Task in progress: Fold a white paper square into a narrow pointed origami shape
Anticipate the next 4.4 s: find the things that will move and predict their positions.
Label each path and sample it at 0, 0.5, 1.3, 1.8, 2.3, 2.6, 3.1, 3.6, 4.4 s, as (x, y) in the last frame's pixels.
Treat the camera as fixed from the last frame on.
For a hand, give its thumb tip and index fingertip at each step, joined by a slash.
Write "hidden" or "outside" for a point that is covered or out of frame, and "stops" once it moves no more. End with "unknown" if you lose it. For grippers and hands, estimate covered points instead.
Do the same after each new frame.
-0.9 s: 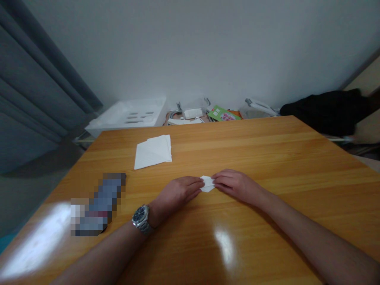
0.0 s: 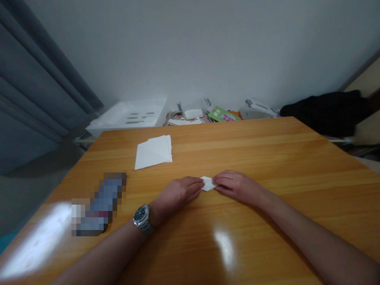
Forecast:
left hand: (201, 193)/(206, 187) (198, 184)/(204, 178) (202, 193)/(207, 182) (203, 192)/(209, 183) (206, 189)/(208, 183) (207, 185)/(206, 184) (204, 181)/(205, 183) (203, 180)/(205, 178) (204, 185)/(207, 181)
right hand: (217, 188)/(214, 187) (216, 180)/(213, 181) (215, 183)/(209, 181) (212, 185)/(211, 185) (212, 184)/(211, 186) (212, 185)/(212, 185) (213, 181)/(212, 183) (213, 179)/(212, 181) (214, 183)/(208, 182)

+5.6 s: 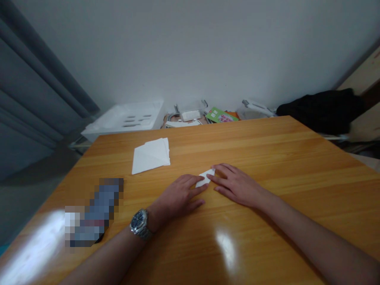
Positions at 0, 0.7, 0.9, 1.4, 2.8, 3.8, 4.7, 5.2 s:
left hand: (203, 203)/(209, 187) (207, 207)/(212, 187) (207, 207)/(211, 188) (207, 206)/(212, 189) (205, 210)/(212, 193) (208, 208)/(214, 187) (201, 191)/(205, 182) (203, 191)/(206, 185)
right hand: (216, 189)/(208, 177) (218, 188)/(209, 179) (219, 184)/(210, 177) (219, 179)/(211, 172) (219, 182)/(209, 173) (217, 184)/(211, 181) (217, 185)/(210, 185) (212, 188)/(208, 187)

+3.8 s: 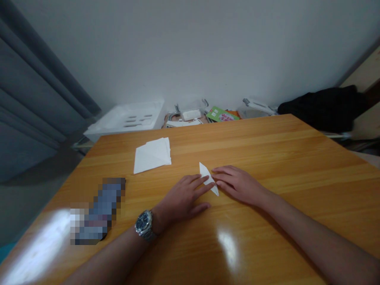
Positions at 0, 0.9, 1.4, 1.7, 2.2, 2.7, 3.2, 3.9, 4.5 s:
left hand: (209, 207)/(215, 186) (202, 190)/(206, 180) (204, 190)/(207, 184) (206, 191)/(208, 188) (207, 188)/(208, 188) (205, 184)/(205, 185) (204, 183)/(204, 184) (206, 183)/(208, 182) (208, 188)/(210, 184)
right hand: (218, 183)/(212, 180) (218, 184)/(212, 184) (213, 187)/(209, 186) (213, 187)/(210, 187) (212, 187)/(209, 188) (211, 183)/(210, 184) stops

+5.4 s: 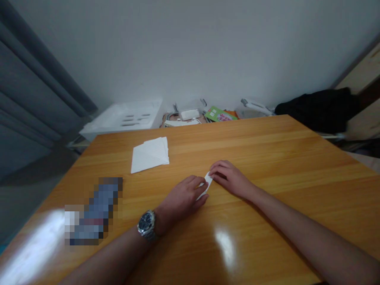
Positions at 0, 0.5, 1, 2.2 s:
left hand: (208, 196)/(209, 188) (209, 205)/(213, 192) (209, 200)/(212, 188) (209, 205)/(213, 193)

